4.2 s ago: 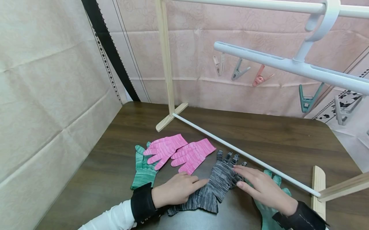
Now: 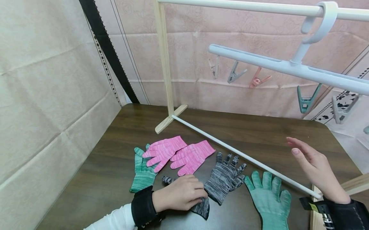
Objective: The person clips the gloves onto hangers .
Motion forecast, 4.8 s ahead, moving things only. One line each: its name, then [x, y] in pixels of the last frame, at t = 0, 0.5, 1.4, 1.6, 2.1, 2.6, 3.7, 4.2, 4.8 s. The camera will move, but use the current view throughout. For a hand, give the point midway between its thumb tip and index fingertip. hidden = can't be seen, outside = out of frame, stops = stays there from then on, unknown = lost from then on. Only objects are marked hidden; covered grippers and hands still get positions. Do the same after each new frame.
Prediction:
right hand: [289, 144] [299, 141] [329, 136] [339, 135] [353, 134] [361, 133] [358, 129] [358, 132] [361, 134]

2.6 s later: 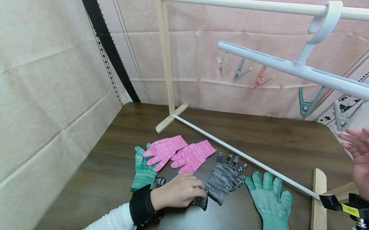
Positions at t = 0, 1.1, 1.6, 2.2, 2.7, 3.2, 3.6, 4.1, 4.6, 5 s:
grey striped knit glove: [195, 201] [195, 202] [194, 201] [194, 201] [194, 201] [194, 202] [195, 202] [198, 200] [203, 194] [209, 189]
pale blue hanger with clips: [299, 70] [299, 70] [300, 69] [299, 69] [299, 70] [297, 69] [295, 68] [292, 65] [288, 63] [290, 59]
left hand: [202, 196] [201, 196] [201, 195] [201, 195] [201, 196] [200, 196] [201, 197] [203, 196] [207, 189] [208, 185]
right hand: [364, 135] [361, 130] [361, 133] [364, 135] [362, 138] [364, 139] [357, 138] [339, 149] [317, 148] [294, 143]

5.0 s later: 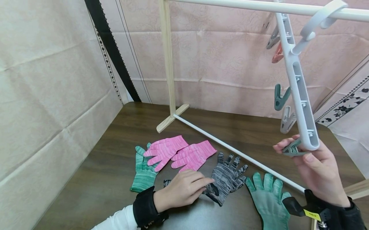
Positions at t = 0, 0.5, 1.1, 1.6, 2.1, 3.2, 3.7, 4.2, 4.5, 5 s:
grey striped knit glove: [210, 189] [212, 186] [214, 185] [219, 183] [222, 176] [235, 174] [236, 171] [238, 168] stops
left hand: [209, 185] [208, 184] [211, 183] [217, 183] [218, 176] [236, 167] [239, 160] [242, 155] [243, 153] [247, 149]
right hand: [296, 144] [285, 142] [282, 140] [280, 139] [277, 138] [277, 136] [275, 137] [275, 138] [274, 137] [272, 136]

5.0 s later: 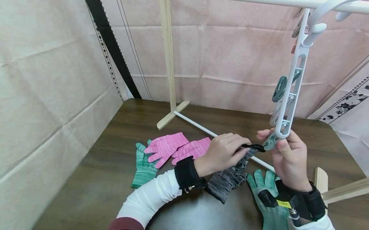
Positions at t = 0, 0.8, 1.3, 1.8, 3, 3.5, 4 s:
grey striped knit glove: [240, 164] [241, 168] [243, 169] [244, 170] [246, 168] [255, 153] [258, 154]
pale blue hanger with clips: [301, 52] [301, 51] [302, 51] [303, 51] [304, 52] [301, 57] [301, 60]
left hand: [248, 147] [256, 149] [259, 147] [259, 146] [261, 146] [256, 149] [251, 153]
right hand: [274, 134] [271, 132] [271, 131] [271, 132] [271, 134] [267, 145] [268, 150]

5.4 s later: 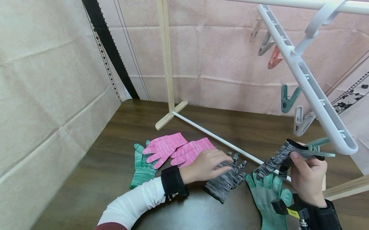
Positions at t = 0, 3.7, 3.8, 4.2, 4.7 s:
grey striped knit glove: [279, 158] hidden [321, 173] [313, 166] [313, 166]
left hand: [230, 166] [215, 189] stops

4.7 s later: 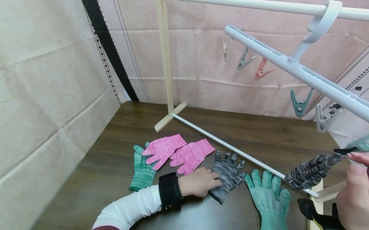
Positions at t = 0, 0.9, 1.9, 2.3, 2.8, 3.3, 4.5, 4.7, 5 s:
grey striped knit glove: [227, 176] [227, 176] [227, 176] [227, 176] [227, 176] [227, 178] [234, 180] [235, 180] [239, 179]
pale blue hanger with clips: [293, 66] [293, 66] [293, 67] [295, 67] [295, 66] [295, 66] [287, 65] [285, 64] [282, 64]
left hand: [214, 188] [213, 189] [213, 191] [213, 191] [214, 191] [216, 190] [230, 187] [230, 186] [233, 180]

